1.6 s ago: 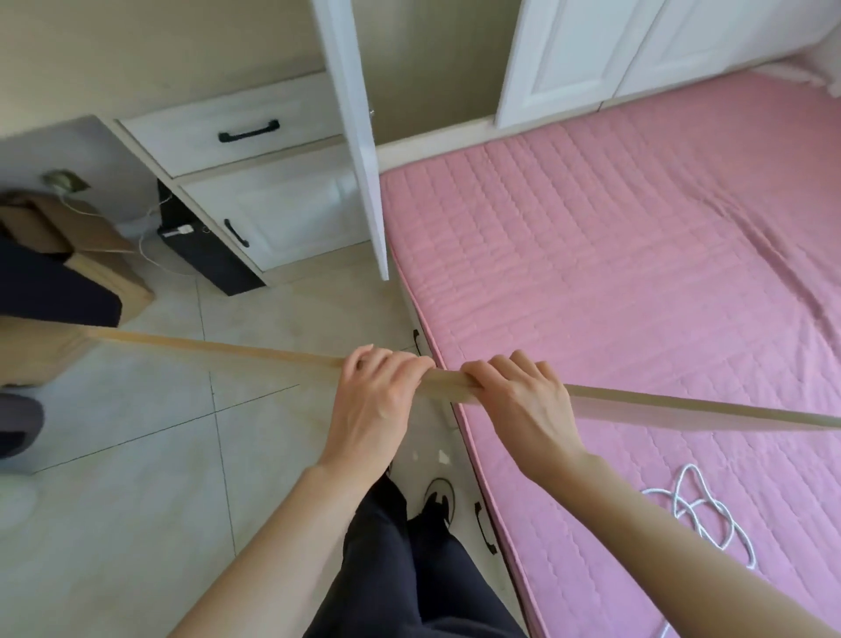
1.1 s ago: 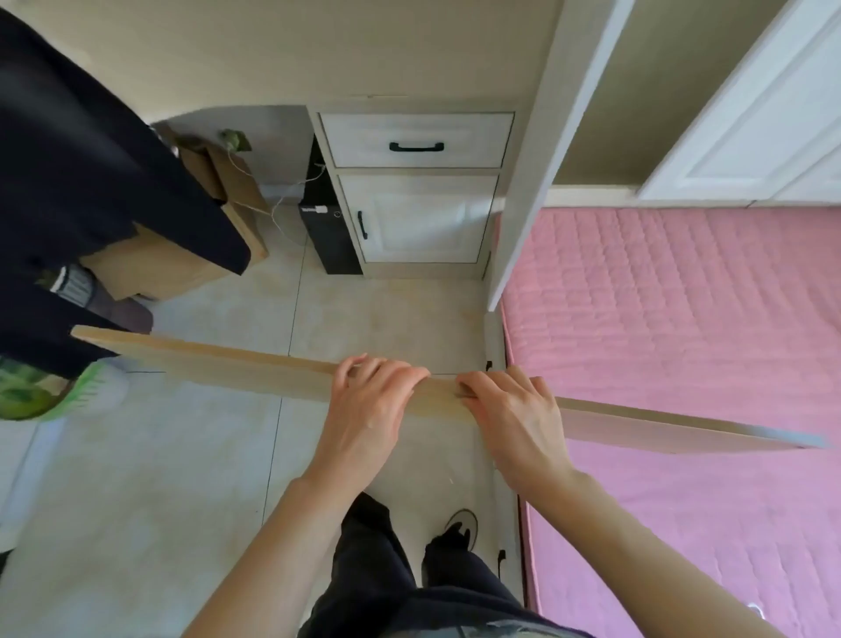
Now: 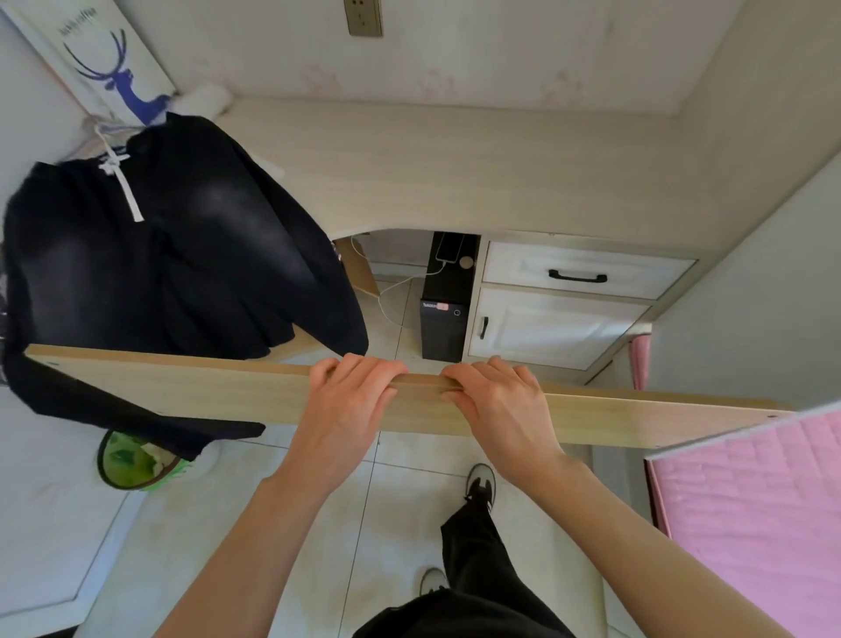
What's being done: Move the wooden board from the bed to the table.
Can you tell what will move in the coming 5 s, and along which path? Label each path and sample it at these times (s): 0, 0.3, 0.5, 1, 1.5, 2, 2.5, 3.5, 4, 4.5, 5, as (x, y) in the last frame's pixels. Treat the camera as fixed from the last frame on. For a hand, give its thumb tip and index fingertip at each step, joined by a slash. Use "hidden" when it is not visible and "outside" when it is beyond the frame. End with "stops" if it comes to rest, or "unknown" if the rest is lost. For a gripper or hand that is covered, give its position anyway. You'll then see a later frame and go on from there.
long wooden board: (418, 403) (446, 295) (468, 235) (490, 123) (474, 84) (477, 88) (476, 99) (468, 149) (466, 155) (462, 150) (447, 149)
left hand: (390, 384)/(402, 375) (418, 286)/(420, 276) (435, 222)/(417, 220) (458, 110)/(446, 118) (453, 76)/(444, 88) (456, 82)/(447, 94) (445, 107)/(437, 75) (440, 160)/(426, 151) (437, 160)/(423, 153) (423, 175)/(411, 164) (404, 181)/(394, 163)
right hand: (451, 392)/(450, 382) (474, 292)/(471, 282) (497, 234)/(495, 225) (513, 110)/(532, 118) (496, 77)/(514, 88) (494, 82)/(512, 95) (489, 84)/(503, 84) (480, 151)/(493, 141) (496, 186)/(504, 170) (511, 174)/(524, 171) (494, 174)/(506, 165)

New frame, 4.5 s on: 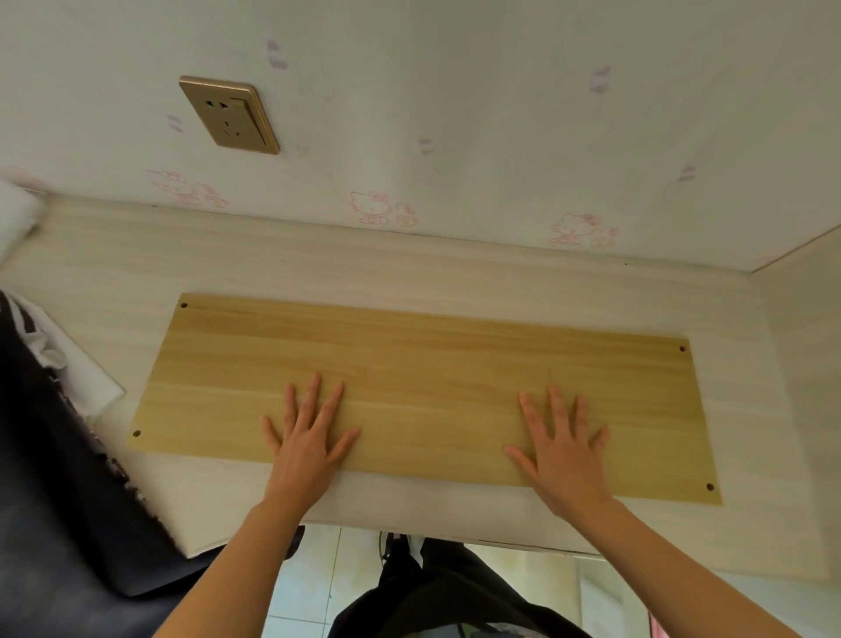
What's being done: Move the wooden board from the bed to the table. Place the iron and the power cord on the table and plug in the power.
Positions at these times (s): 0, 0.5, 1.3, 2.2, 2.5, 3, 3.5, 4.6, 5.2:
long wooden board: (423, 395) (398, 386) (394, 395) (394, 395) (394, 395) (394, 395) hidden hidden hidden
left hand: (357, 427)/(339, 384) (328, 419)/(312, 375) (360, 461)/(356, 423) outside outside outside outside outside outside
right hand: (505, 439)/(525, 395) (476, 433)/(497, 385) (494, 485)/(506, 460) outside outside outside outside outside outside

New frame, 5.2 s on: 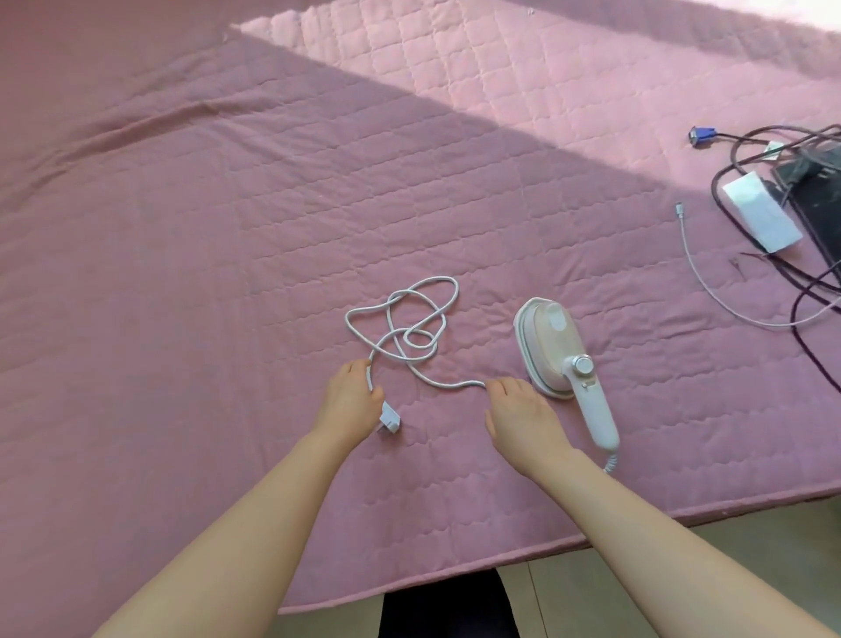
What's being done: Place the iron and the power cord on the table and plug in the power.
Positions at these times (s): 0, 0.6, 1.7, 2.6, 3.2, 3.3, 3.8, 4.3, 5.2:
small white and beige iron: (568, 358) (568, 358) (568, 358) (568, 358) (568, 358) (571, 361) (572, 358) (578, 351) (541, 368)
white iron resting base: (528, 353) (528, 353) (528, 353) (528, 353) (528, 353) (528, 353) (528, 353) (530, 339) (450, 449)
white power cord with plug: (410, 332) (415, 331) (428, 413) (447, 414) (477, 391) (482, 388) (501, 380) (522, 372) (412, 478)
left hand: (372, 385)/(365, 362) (405, 309)/(396, 283) (411, 387)/(416, 386) (431, 435)/(429, 417) (474, 404)/(471, 400) (481, 403)/(478, 399) (510, 371)/(515, 373) (539, 365)/(538, 368) (413, 481)/(424, 501)
right hand: (502, 430)/(496, 408) (483, 421)/(467, 394) (450, 420)/(443, 402) (461, 401)/(473, 401) (557, 381)/(564, 360) (569, 385)/(593, 359) (581, 382)/(594, 380) (577, 378)/(601, 392) (570, 432)/(605, 439)

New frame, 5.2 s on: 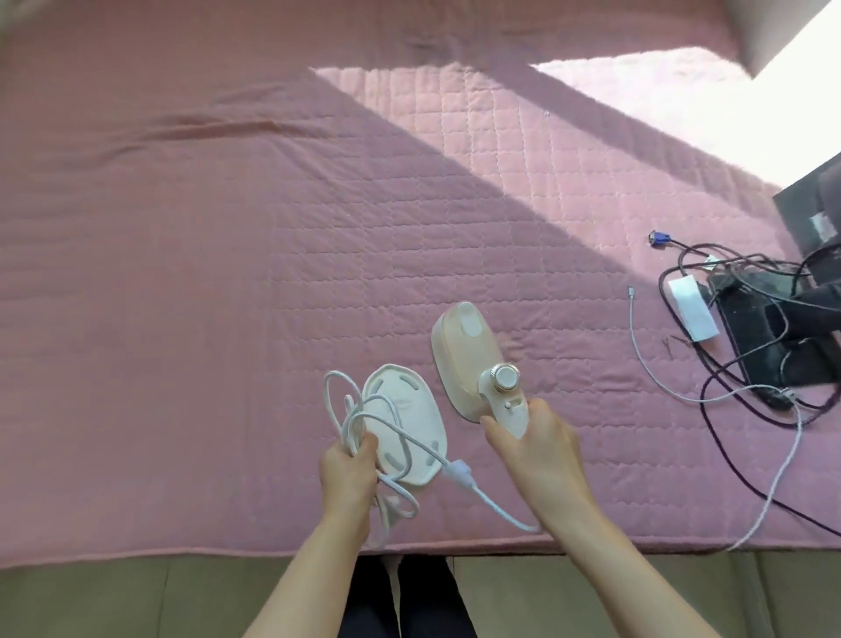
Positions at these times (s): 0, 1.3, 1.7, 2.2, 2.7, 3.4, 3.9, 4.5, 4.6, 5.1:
small white and beige iron: (484, 374) outside hidden hidden hidden hidden hidden outside outside outside
white iron resting base: (405, 424) outside hidden hidden hidden hidden hidden outside outside hidden
white power cord with plug: (371, 441) outside hidden hidden hidden hidden outside outside outside hidden
left hand: (371, 441)/(376, 455) outside unknown
right hand: (489, 412)/(512, 424) outside unknown

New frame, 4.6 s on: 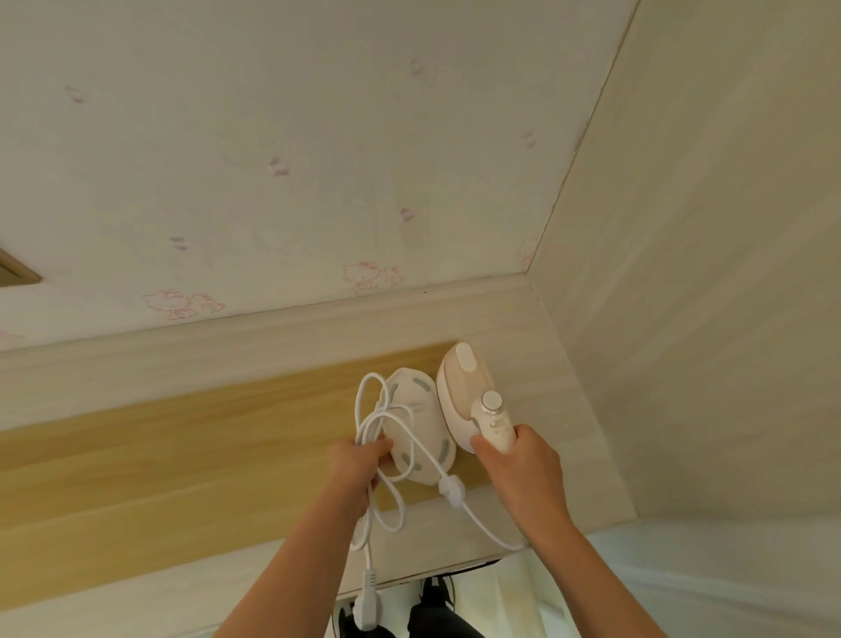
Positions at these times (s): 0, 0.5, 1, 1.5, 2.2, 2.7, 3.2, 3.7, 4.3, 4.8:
small white and beige iron: (474, 399) (430, 411) (427, 419) (426, 400) stops
white iron resting base: (417, 426) (387, 415) stops
white power cord with plug: (378, 441) (328, 459) (314, 470) (311, 473) (316, 468) (301, 460) (300, 447) (273, 434) (120, 457) (81, 487)
left hand: (391, 444)/(389, 447) (330, 458)/(331, 462) (311, 465)/(309, 474) (307, 473)/(296, 486) (237, 486)/(257, 488) (230, 533)/(229, 541) (164, 524)/(178, 542) (20, 450)/(49, 455) outside outside
right hand: (476, 436)/(494, 447) (420, 449)/(442, 457) (412, 458)/(435, 465) (345, 450)/(365, 411) (356, 430)/(341, 451) (366, 420)/(352, 443) (396, 411)/(378, 428) (367, 433)/(359, 427) (14, 410)/(23, 377) outside

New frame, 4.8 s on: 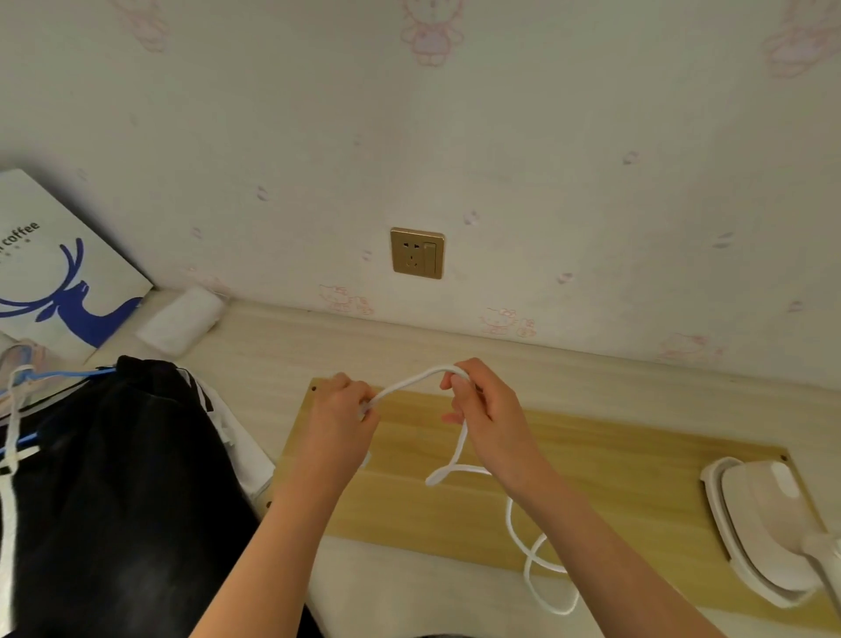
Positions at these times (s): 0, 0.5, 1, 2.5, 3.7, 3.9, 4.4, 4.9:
white power cord with plug: (453, 463) (463, 475) (455, 462) (404, 418) (456, 450) stops
left hand: (371, 401)/(373, 407) (332, 378)/(332, 374) (373, 352)/(381, 326) (400, 281)/(404, 274) (393, 299)/(392, 295) (410, 343)/(410, 334) (464, 490)/(467, 462) (471, 633)/(474, 581)
right hand: (455, 376)/(438, 386) (431, 420)/(424, 437) (424, 340)/(416, 346) (410, 270)/(413, 265) (438, 297)/(449, 288) (469, 344)/(475, 332) (531, 476)/(525, 460) outside/(566, 590)

